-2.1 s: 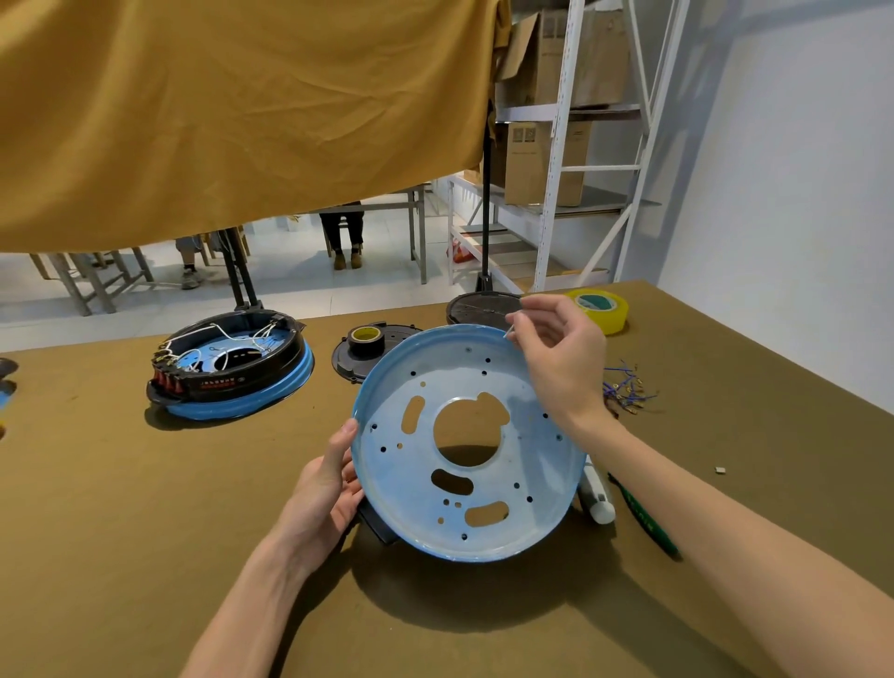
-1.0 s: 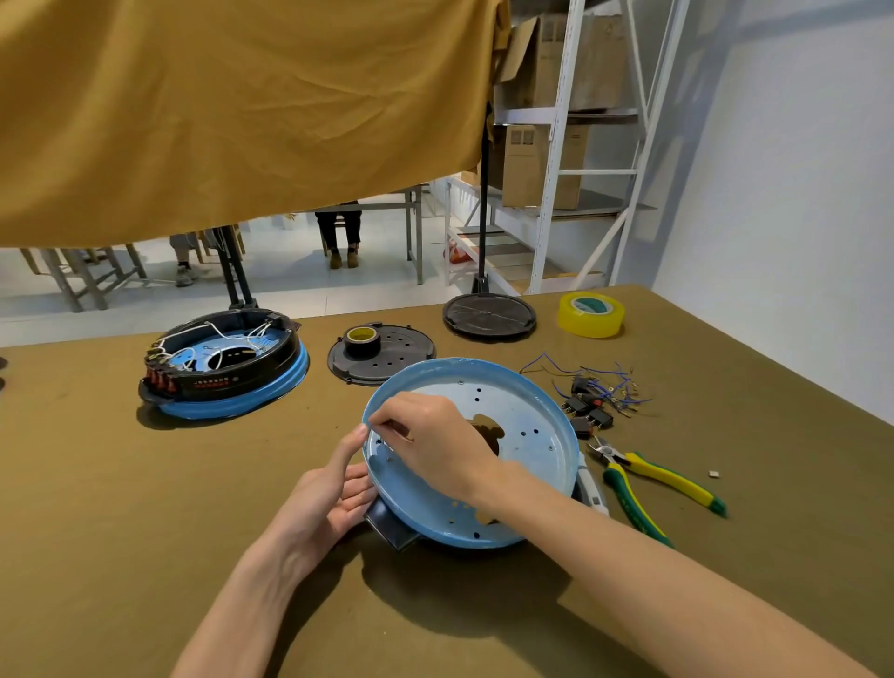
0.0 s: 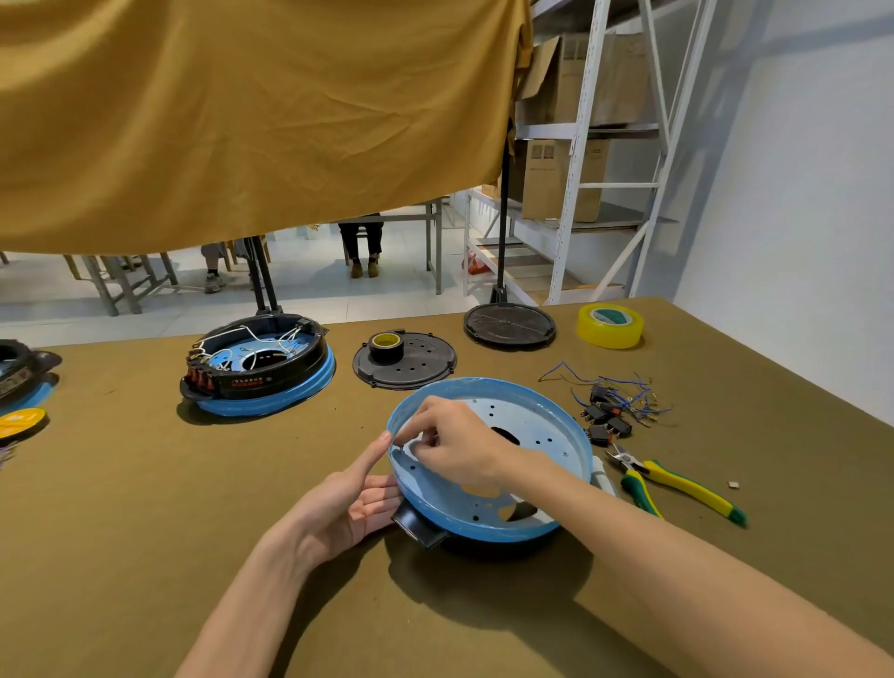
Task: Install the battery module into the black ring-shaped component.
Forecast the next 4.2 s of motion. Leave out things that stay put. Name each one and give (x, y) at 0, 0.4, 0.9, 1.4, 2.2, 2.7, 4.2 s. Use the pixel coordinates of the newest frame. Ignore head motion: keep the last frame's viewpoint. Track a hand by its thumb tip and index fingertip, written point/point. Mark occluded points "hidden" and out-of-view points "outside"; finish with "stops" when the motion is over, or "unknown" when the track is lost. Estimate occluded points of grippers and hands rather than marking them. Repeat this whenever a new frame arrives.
blue round pan with black ring base: (490, 461) (490, 463) (493, 464) (492, 464) (493, 463) (492, 463) (455, 454)
gray and white screwdriver: (602, 478) (602, 478) (602, 478) (602, 478) (602, 478) (602, 478) (620, 442)
left hand: (400, 439)/(406, 484) (399, 439)/(405, 483) (397, 439)/(404, 484) (396, 439)/(403, 482) (397, 438)/(402, 484) (395, 437)/(401, 483) (389, 438)/(382, 462)
right hand: (413, 437)/(392, 438) (395, 440)/(398, 444) (392, 448)/(402, 453) (394, 444)/(397, 447) (397, 445)/(396, 444) (391, 443)/(400, 440) (593, 434)/(613, 417)

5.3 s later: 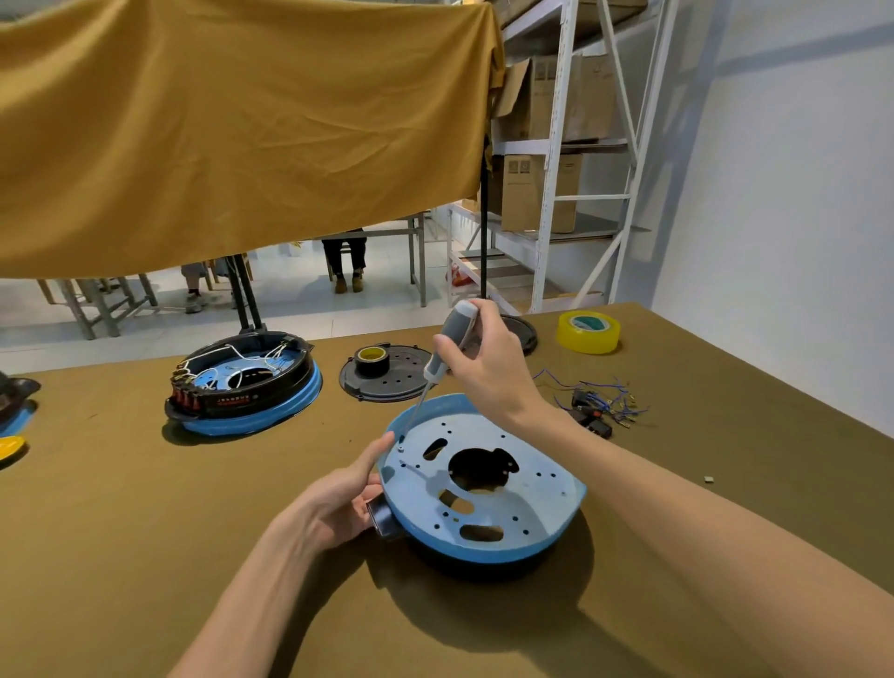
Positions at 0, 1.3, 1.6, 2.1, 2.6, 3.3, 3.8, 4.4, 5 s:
blue round pan with black ring base: (479, 482) (491, 495) stops
gray and white screwdriver: (440, 358) (414, 378) (401, 378) (409, 383) (402, 386) stops
left hand: (407, 440)/(407, 480) (400, 454)/(399, 498) stops
right hand: (437, 334)/(453, 314) (409, 348)/(423, 320) (378, 339)/(403, 328) (386, 336)/(408, 334) (385, 348)/(387, 325) (382, 349)/(385, 328) (395, 356)/(387, 326) (380, 351)/(395, 328) (399, 364)/(384, 329)

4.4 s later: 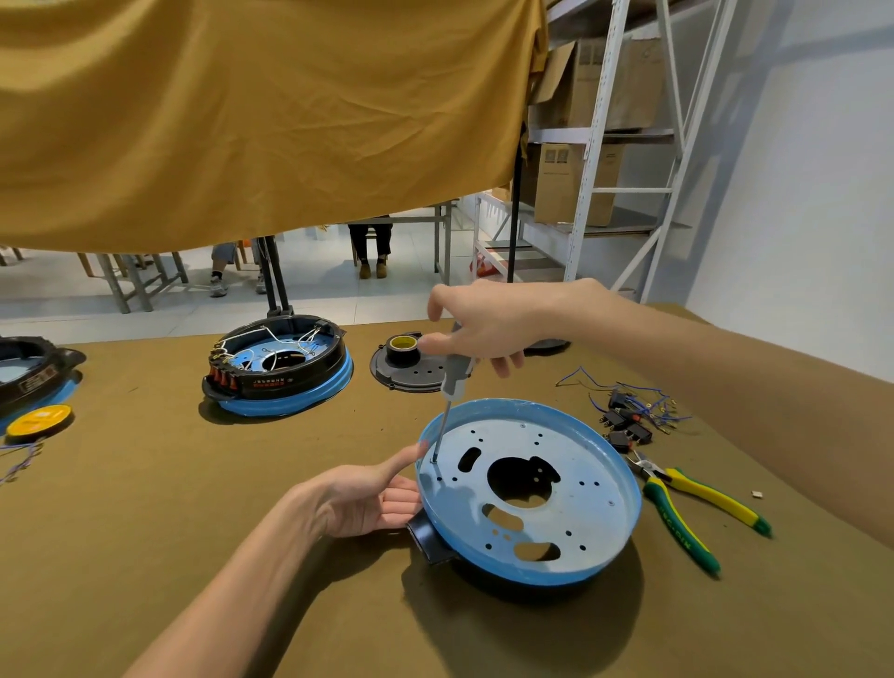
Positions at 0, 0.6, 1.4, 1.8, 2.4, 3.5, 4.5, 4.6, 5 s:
blue round pan with black ring base: (528, 493) (528, 494) (527, 494) (526, 494) (525, 494) (525, 493) (518, 489) (508, 480) (483, 446)
gray and white screwdriver: (453, 382) (449, 386) (444, 382) (453, 383) (452, 389) (457, 391) (581, 367) (616, 410) (657, 485)
left hand: (434, 447)/(431, 496) (433, 446)/(432, 494) (434, 448)/(430, 495) (434, 449)/(431, 496) (433, 448)/(432, 492) (436, 450)/(430, 494) (443, 465)/(430, 486) (429, 459)/(425, 480) (416, 443)/(419, 467)
right hand: (425, 342)/(439, 319) (444, 357)/(429, 320) (429, 353)/(422, 322) (427, 344)/(440, 325) (434, 371)/(444, 352) (443, 371)/(452, 352) (559, 356)/(568, 346) (590, 402)/(596, 391) (611, 471)/(616, 461)

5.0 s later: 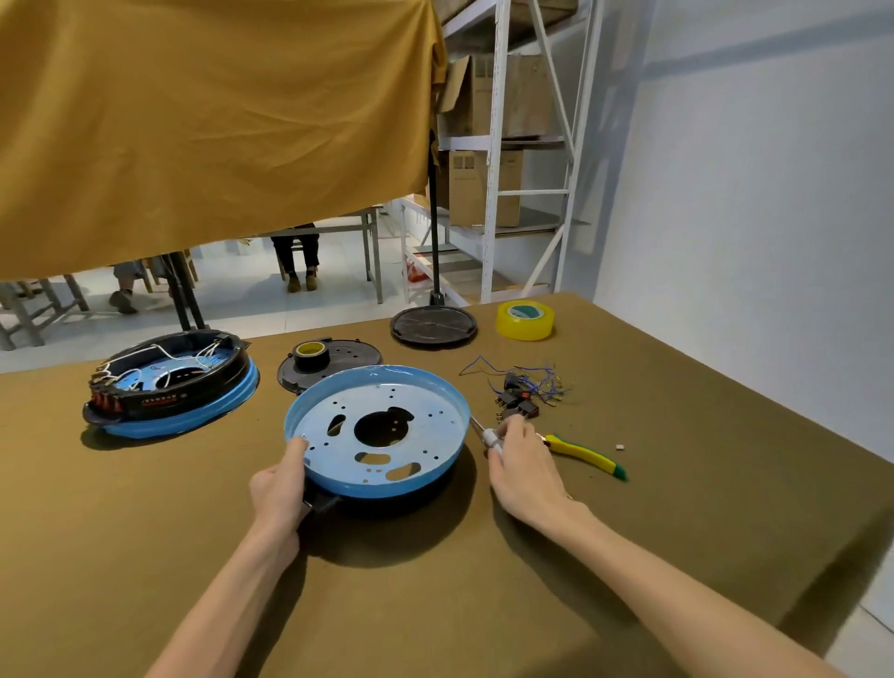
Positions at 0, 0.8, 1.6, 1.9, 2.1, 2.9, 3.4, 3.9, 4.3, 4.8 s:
blue round pan with black ring base: (377, 435) (382, 428) (387, 428) (393, 431) (397, 436) (395, 420) (373, 377) (426, 418) stops
gray and white screwdriver: (492, 440) (478, 477) stops
yellow and green cutting pliers: (570, 450) (551, 414) (518, 448) stops
small silver screw: hidden (589, 455) (576, 447) (502, 386) (427, 396) (415, 406) (436, 381) hidden hidden hidden
small square metal nut: (619, 447) (619, 447) (619, 447) (619, 447) (619, 447) (619, 447) (619, 447) (619, 447) (608, 438) (593, 425)
left hand: (309, 439)/(314, 462) (314, 429)/(316, 449) (315, 425)/(324, 454) (321, 422)/(324, 446) (325, 410)/(341, 439) (366, 432)/(350, 453) (355, 400)/(319, 385) (443, 489)/(433, 414) (430, 505)/(418, 433) (424, 503)/(409, 428)
right hand: (493, 442)/(499, 433) (526, 383)/(552, 401) (584, 447)/(585, 441) (514, 384)/(511, 382) (430, 399)/(427, 397) (421, 388)/(422, 389) (448, 380)/(437, 379) (574, 432)/(561, 425) (633, 441)/(622, 448) (596, 433)/(590, 430)

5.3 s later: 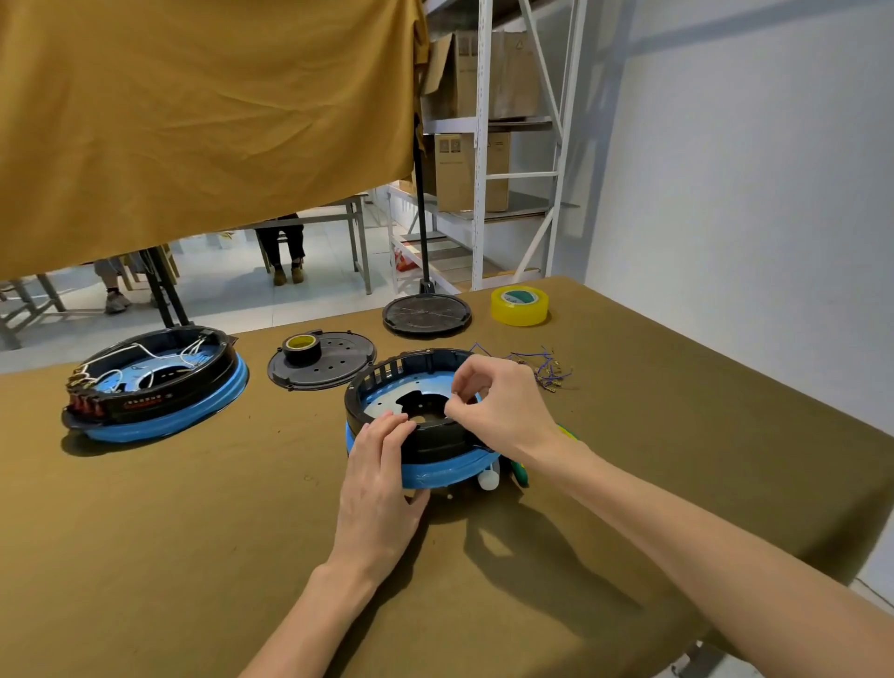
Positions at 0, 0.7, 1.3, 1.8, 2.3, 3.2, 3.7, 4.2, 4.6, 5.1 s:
blue round pan with black ring base: (423, 417) (421, 417) (425, 417) (360, 368) (406, 430) stops
small silver screw: hidden hidden hidden (438, 324) (343, 413) (313, 446) (316, 448) (316, 448) (315, 447) hidden
small square metal nut: (451, 398) (407, 422) hidden hidden hidden hidden hidden hidden hidden hidden
left hand: (425, 498)/(411, 423) (428, 495)/(402, 418) (430, 492)/(415, 422) (316, 340)/(298, 376) (327, 424)/(328, 471) (321, 440)/(331, 486) stops
right hand: (452, 400)/(454, 398) (410, 417)/(405, 412) (454, 386)/(440, 387) (451, 324)/(434, 316) (358, 406)/(352, 394) (327, 436)/(317, 438) (326, 440)/(326, 452) (321, 439)/(327, 454) (323, 436)/(337, 453) (315, 449)/(323, 452)

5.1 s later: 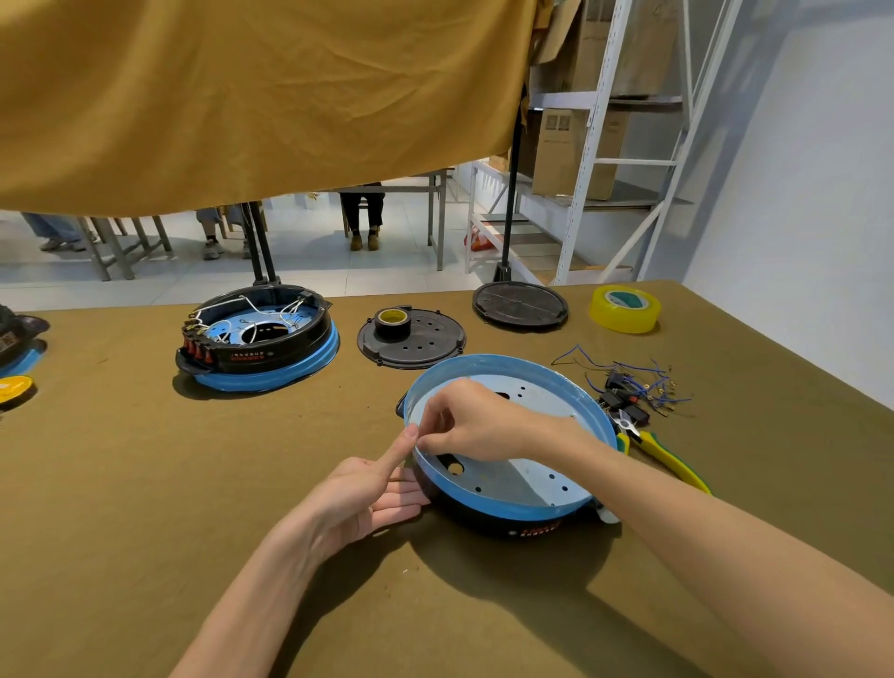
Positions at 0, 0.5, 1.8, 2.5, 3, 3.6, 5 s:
blue round pan with black ring base: (508, 442) (509, 443) (462, 432) (488, 444) (491, 446) stops
gray and white screwdriver: (606, 514) (606, 514) (600, 464) (469, 341) (420, 340) (417, 341) (390, 363)
left hand: (424, 431)/(418, 475) (424, 433)/(419, 475) (381, 427)/(375, 469) (396, 420)/(397, 469) (396, 424)/(397, 470) (396, 424)/(396, 471) (401, 439)/(401, 486)
right hand: (414, 438)/(420, 442) (418, 438)/(415, 428) (583, 451)/(597, 456) (464, 312)/(477, 299) (421, 311)/(435, 293) (419, 317)/(439, 285) (385, 331)/(379, 295)

